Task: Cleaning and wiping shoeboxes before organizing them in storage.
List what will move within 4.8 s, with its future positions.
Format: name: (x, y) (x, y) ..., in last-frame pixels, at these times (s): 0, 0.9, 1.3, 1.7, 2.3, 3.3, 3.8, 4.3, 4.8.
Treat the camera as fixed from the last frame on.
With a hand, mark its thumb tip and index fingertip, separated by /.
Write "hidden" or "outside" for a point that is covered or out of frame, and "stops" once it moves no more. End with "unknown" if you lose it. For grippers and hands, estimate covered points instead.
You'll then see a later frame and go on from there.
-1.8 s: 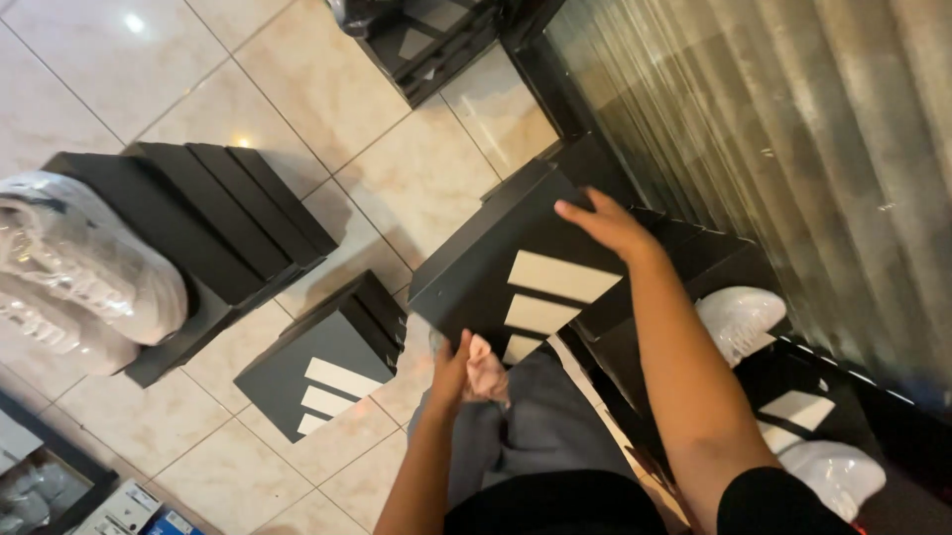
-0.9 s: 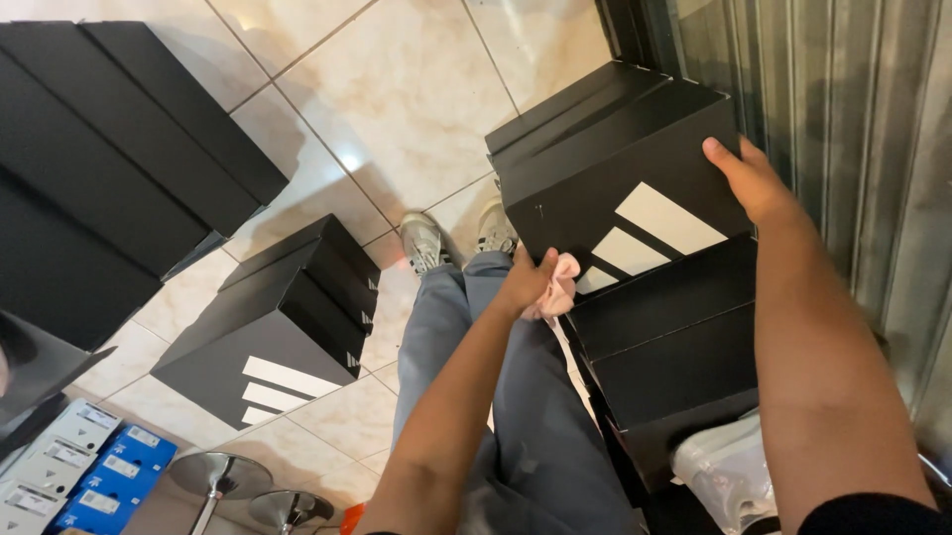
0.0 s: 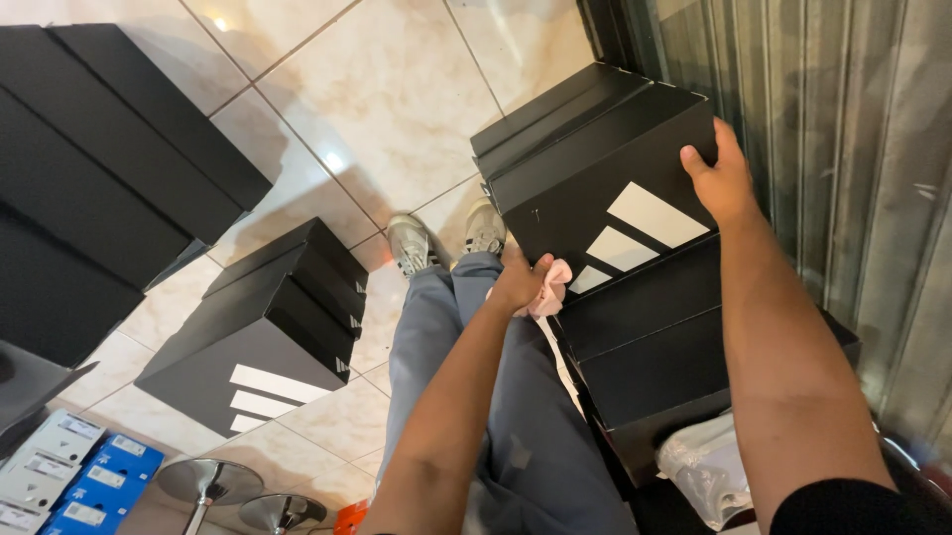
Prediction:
pink cloth: (549, 290) (522, 300) (373, 354) (312, 399) (211, 403) (216, 355) (267, 315) (281, 392) (238, 430)
black Adidas shoebox: (613, 201) (598, 213) stops
black Adidas shoebox: (242, 369) (242, 369) (242, 369) (242, 369) (314, 347) (302, 361) (316, 350) (318, 343) (326, 334)
left hand: (549, 252)/(536, 252) (527, 272)/(509, 258) (350, 346)/(371, 333) (275, 458)/(263, 442) (259, 427)/(250, 416) (249, 431)/(238, 422) (256, 423)/(248, 414) (256, 420)/(249, 410) (270, 414)/(262, 404)
right hand: (681, 145)/(701, 117) (685, 145)/(740, 94) (383, 352)/(377, 307) (317, 416)/(318, 396) (239, 444)/(218, 435) (205, 369)/(229, 353) (262, 329)/(273, 310) (292, 425)/(286, 412) (256, 456)/(243, 453)

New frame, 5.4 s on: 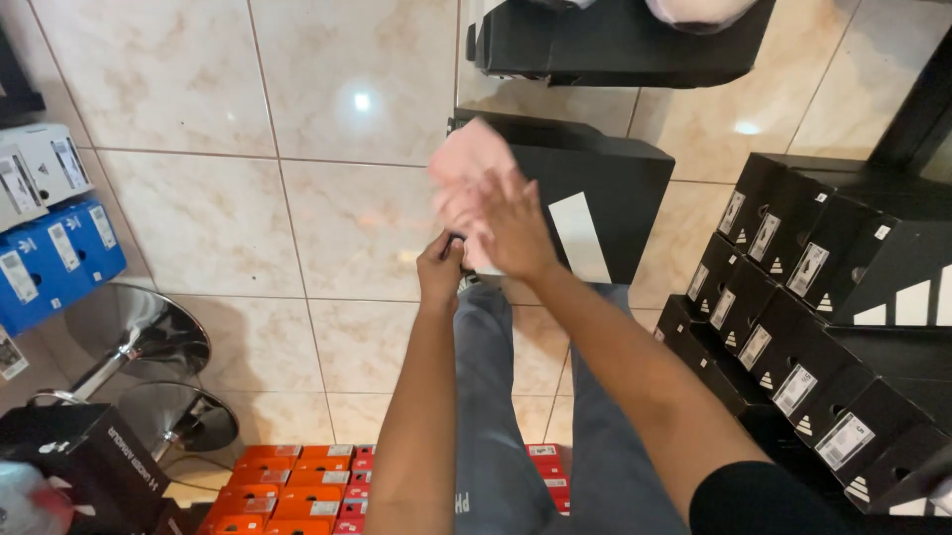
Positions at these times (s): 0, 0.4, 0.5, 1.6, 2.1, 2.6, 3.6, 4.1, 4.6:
pink cloth: (469, 175) (626, 161) (615, 161) (633, 279) (506, 281) (521, 279) (436, 263) (453, 225) (435, 313)
black Adidas shoebox: (562, 213) (544, 211) (548, 212) (557, 212) (567, 205) (577, 192) (553, 213) (551, 221) (541, 262)
left hand: (455, 246)/(446, 230) (459, 246)/(447, 228) (460, 245)/(445, 225) (459, 241)/(452, 218) (468, 240)/(461, 212) (487, 245)/(477, 215) (436, 261)/(421, 256) (434, 203)/(439, 205) (424, 289)/(439, 301)
right hand: (481, 233)/(478, 193) (600, 213)/(629, 176) (583, 211)/(609, 172) (642, 278)/(641, 247) (533, 277)/(516, 278) (519, 294)/(505, 296) (559, 252)/(584, 217) (576, 250)/(652, 199) (594, 283)/(641, 247)

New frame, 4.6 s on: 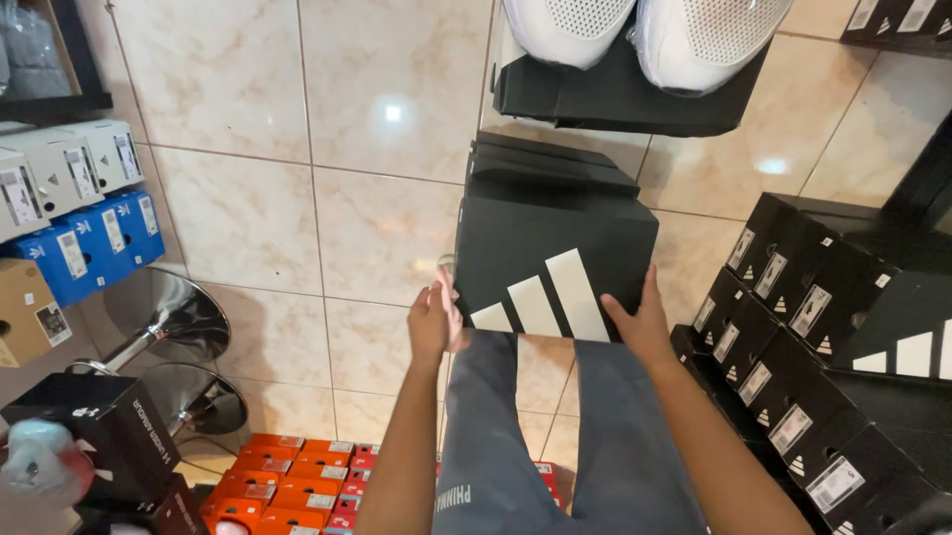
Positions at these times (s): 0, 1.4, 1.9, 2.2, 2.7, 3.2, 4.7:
pink cloth: (449, 305) (582, 174) (513, 161) (517, 181) (401, 304) (454, 275) (886, 434)
black Adidas shoebox: (553, 267) (564, 217) (558, 216) (562, 205) (548, 252) (549, 230) outside
left hand: (442, 281)/(454, 294) (659, 188)/(631, 159) (594, 174)/(555, 141) (568, 202)/(539, 171) (393, 261)/(415, 275) (479, 253)/(452, 219) (935, 406)/(873, 383)
right hand: (602, 292)/(651, 263) (669, 216)/(663, 211) (662, 219)/(667, 210) (660, 223)/(661, 206) (663, 268)/(640, 238) (601, 248)/(628, 228) outside

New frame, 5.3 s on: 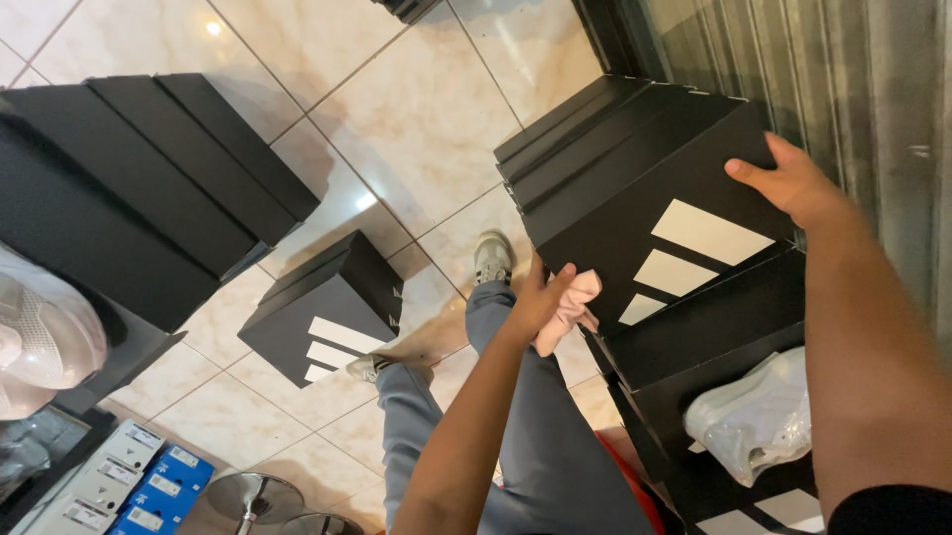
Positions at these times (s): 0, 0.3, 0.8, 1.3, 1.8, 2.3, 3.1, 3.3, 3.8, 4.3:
pink cloth: (570, 308) (563, 303) (560, 302) (505, 333) (373, 423) (315, 362) (303, 309) (316, 274) (324, 286) (308, 355)
black Adidas shoebox: (669, 215) (669, 218) (665, 217) (518, 255) stops
black Adidas shoebox: (317, 327) (317, 327) (317, 327) (317, 327) (317, 327) (317, 327) (336, 334) (324, 341) (322, 340) (334, 322)
left hand: (570, 269)/(556, 243) (569, 268)/(539, 227) (569, 270)/(551, 234) (485, 298)/(483, 272) (350, 396)/(378, 376) (315, 400)/(320, 389) (291, 367)/(288, 355) (282, 372)/(277, 359) (280, 372)/(274, 360) (288, 357)/(281, 342)
right hand: (734, 170)/(748, 144) (737, 171)/(745, 149) (731, 165)/(752, 143) (644, 199)/(628, 165) (351, 466)/(339, 427) (325, 373)/(313, 361) (310, 340)/(289, 332) (289, 289)/(309, 269) (290, 299)/(298, 287) (320, 385)/(294, 379)

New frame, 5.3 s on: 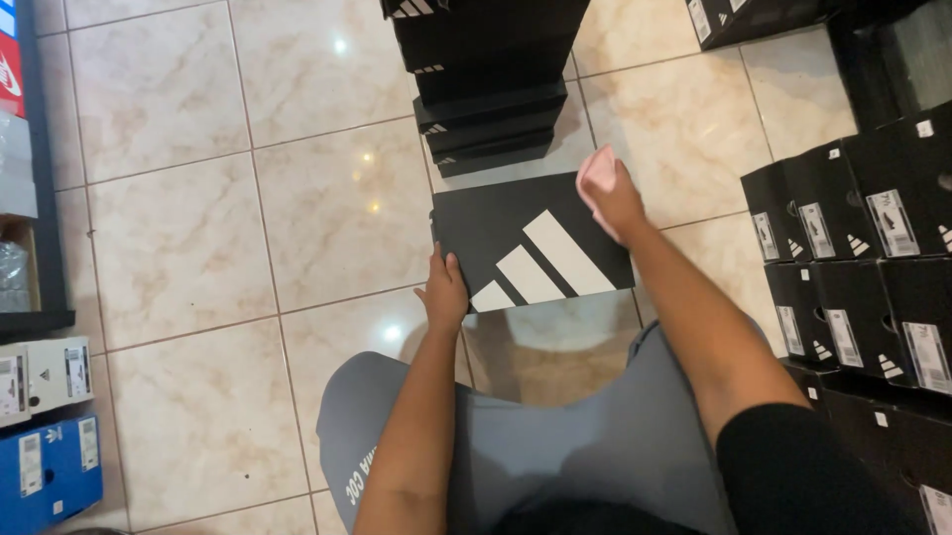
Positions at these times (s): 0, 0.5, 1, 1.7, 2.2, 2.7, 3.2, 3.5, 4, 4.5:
pink cloth: (598, 181) (618, 283) (552, 301) (521, 303) (423, 253) (416, 223) (408, 207) (379, 243) (445, 355) (457, 181)
black Adidas shoebox: (533, 242) (526, 243) (539, 237) (534, 226) (535, 234) (526, 240) (522, 244) (518, 243) (522, 263) (534, 203)
left hand: (450, 253)/(439, 244) (449, 250)/(437, 240) (460, 250)/(447, 238) (453, 241)/(423, 229) (411, 253)/(405, 240) (424, 227)/(424, 231) (423, 213)/(412, 216) (352, 226)/(348, 225) (425, 308)/(431, 317) (432, 171)/(423, 153)
right hand: (583, 186)/(614, 160) (637, 247)/(635, 245) (592, 288)/(570, 294) (517, 287)/(514, 285) (566, 236)/(604, 192) (548, 259)/(594, 205) (543, 262)/(589, 207) (540, 262)/(584, 207) (576, 251)/(593, 222) (632, 196)/(644, 147)

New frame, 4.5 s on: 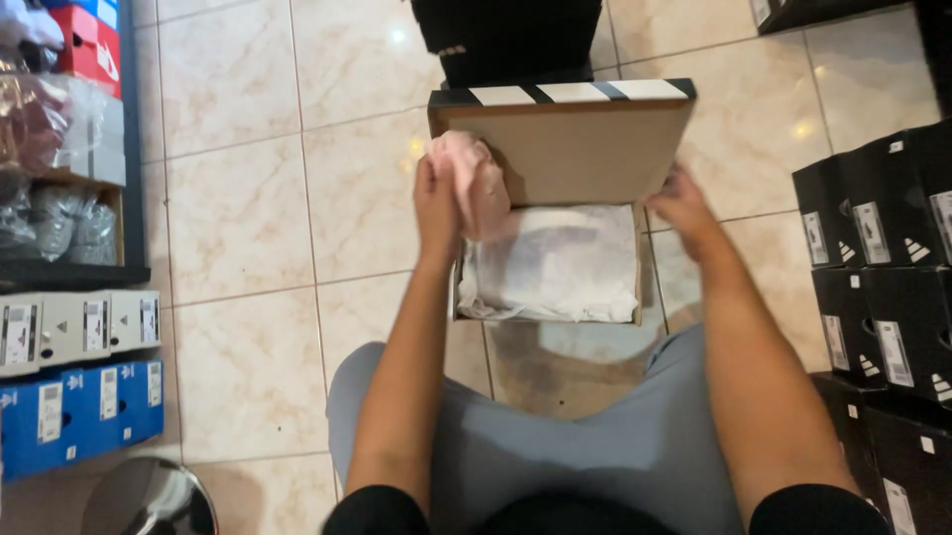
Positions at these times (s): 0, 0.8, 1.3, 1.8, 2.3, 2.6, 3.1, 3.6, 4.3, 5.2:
pink cloth: (473, 181) (550, 135) (552, 149) (497, 160) (558, 157) (556, 160) (500, 186) (383, 299) (433, 324) outside
black Adidas shoebox: (553, 208) (540, 212) (555, 218) (561, 215) (561, 214) (561, 215) (555, 227) (556, 265) (548, 289) outside
left hand: (450, 171)/(444, 155) (612, 166)/(617, 141) (595, 167)/(580, 148) (535, 125)/(521, 100) (597, 125)/(595, 102) (589, 132)/(589, 114) (522, 173)/(530, 153) (420, 229)/(417, 248) (466, 293)/(460, 287) outside
right hand: (648, 204)/(664, 156) (639, 200)/(645, 180) (652, 207)/(660, 181) (655, 209)/(665, 187) (658, 210)/(665, 195) (658, 213)/(668, 196) (658, 219)/(668, 196) (655, 216)/(659, 207) (607, 273)/(627, 263) outside

